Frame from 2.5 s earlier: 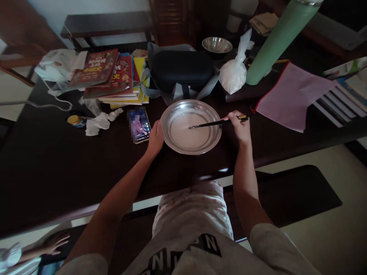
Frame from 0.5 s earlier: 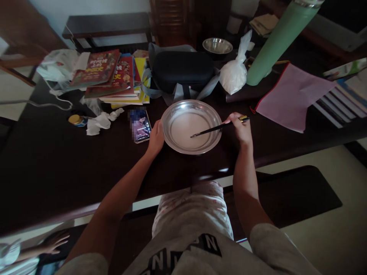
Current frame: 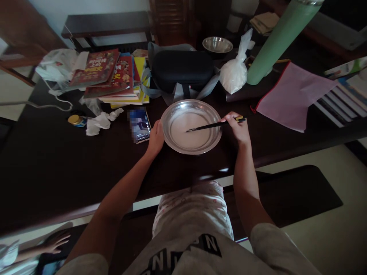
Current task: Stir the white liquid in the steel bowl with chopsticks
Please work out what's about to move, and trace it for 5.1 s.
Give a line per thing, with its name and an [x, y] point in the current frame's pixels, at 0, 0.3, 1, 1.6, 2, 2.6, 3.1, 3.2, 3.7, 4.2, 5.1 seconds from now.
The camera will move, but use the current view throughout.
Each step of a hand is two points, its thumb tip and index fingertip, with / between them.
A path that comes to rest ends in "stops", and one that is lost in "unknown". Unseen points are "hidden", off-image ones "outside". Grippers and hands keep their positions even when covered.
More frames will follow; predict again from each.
pair of black chopsticks: [216, 125] [216, 126] [217, 127] [223, 125] [219, 127] [223, 125] [216, 126] [220, 123] [222, 126] [217, 124] [222, 126]
right hand: [227, 115]/[224, 123] [227, 115]/[224, 123] [228, 115]/[225, 124] [233, 111]/[229, 121] [230, 113]/[227, 123] [233, 111]/[229, 122] [226, 115]/[223, 123] [230, 112]/[226, 121] [231, 112]/[228, 123] [228, 114]/[225, 122] [232, 111]/[229, 123]

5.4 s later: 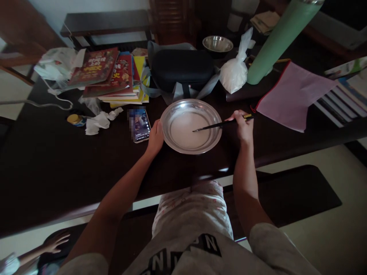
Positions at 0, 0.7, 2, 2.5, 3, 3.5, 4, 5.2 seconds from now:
pair of black chopsticks: [223, 124] [223, 125] [222, 122] [217, 127] [222, 122] [218, 127] [221, 123] [215, 127]
right hand: [233, 110]/[229, 121] [232, 111]/[228, 121] [232, 111]/[228, 120] [227, 114]/[225, 124] [232, 111]/[229, 121] [228, 114]/[226, 124] [231, 111]/[227, 121] [226, 115]/[224, 124]

